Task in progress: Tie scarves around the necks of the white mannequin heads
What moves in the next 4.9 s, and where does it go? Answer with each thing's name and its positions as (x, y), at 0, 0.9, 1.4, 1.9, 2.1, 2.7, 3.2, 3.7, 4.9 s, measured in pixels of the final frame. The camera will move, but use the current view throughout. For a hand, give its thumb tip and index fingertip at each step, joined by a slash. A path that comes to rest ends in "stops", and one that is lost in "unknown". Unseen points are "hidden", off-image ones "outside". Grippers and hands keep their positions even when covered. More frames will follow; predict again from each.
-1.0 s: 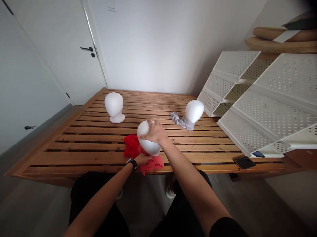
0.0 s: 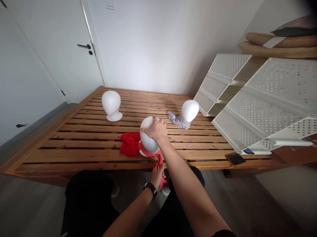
white mannequin head: (150, 136) (192, 123) stops
coral pink scarf: (159, 160) (183, 133) stops
white mannequin head: (111, 104) (111, 104) (111, 104) (114, 104) (112, 105) (112, 103) (145, 127) (163, 141) (153, 143)
bright red scarf: (131, 144) (131, 144) (131, 144) (131, 144) (131, 144) (131, 144) (131, 144) (131, 144) (95, 114)
left hand: (166, 164)/(167, 169) (176, 127)/(175, 129) (167, 131)/(166, 127) (120, 97)/(106, 88) (119, 99)/(104, 91) (118, 98)/(105, 88) (148, 122)/(137, 109) (164, 139)/(156, 125) (84, 97)/(92, 99)
right hand: (141, 130)/(153, 117) (188, 115)/(199, 108) (186, 113)/(196, 105) (166, 157)/(167, 148) (167, 153)/(168, 147) (168, 155)/(169, 149) (157, 157)/(166, 144) (158, 153)/(165, 144) (154, 160)/(161, 147)

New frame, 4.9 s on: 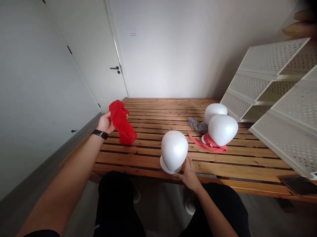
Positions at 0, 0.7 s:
bright red scarf: (122, 122) (127, 180)
left hand: (115, 109)/(120, 110) (120, 165)/(136, 166)
right hand: (175, 170)/(183, 156) (151, 179)/(153, 174)

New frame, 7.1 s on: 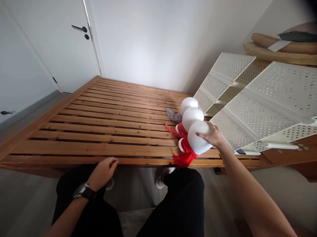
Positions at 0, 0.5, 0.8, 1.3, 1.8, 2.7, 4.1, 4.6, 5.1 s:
bright red scarf: (186, 155) (186, 155) (186, 155) (186, 155) (186, 155) (192, 157) (190, 154) stops
left hand: (117, 162)/(118, 164) (71, 196)/(60, 214) unknown
right hand: (196, 132)/(206, 123) (204, 133)/(218, 124) (201, 172)/(205, 180) (190, 167)/(192, 173) (205, 153)/(207, 159) (199, 141)/(211, 127) (150, 162)/(155, 150) (153, 158)/(157, 149) (152, 159)/(157, 149)

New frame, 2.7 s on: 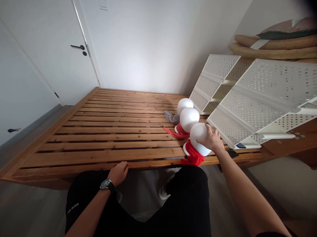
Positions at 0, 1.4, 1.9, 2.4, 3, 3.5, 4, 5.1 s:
left hand: (127, 167)/(127, 168) (136, 164)/(131, 153) (135, 164)/(131, 153) (135, 164)/(131, 153) (135, 163)/(131, 153) (133, 160)/(129, 153) stops
right hand: (197, 139)/(206, 125) (152, 164)/(156, 153) (155, 160)/(158, 152) stops

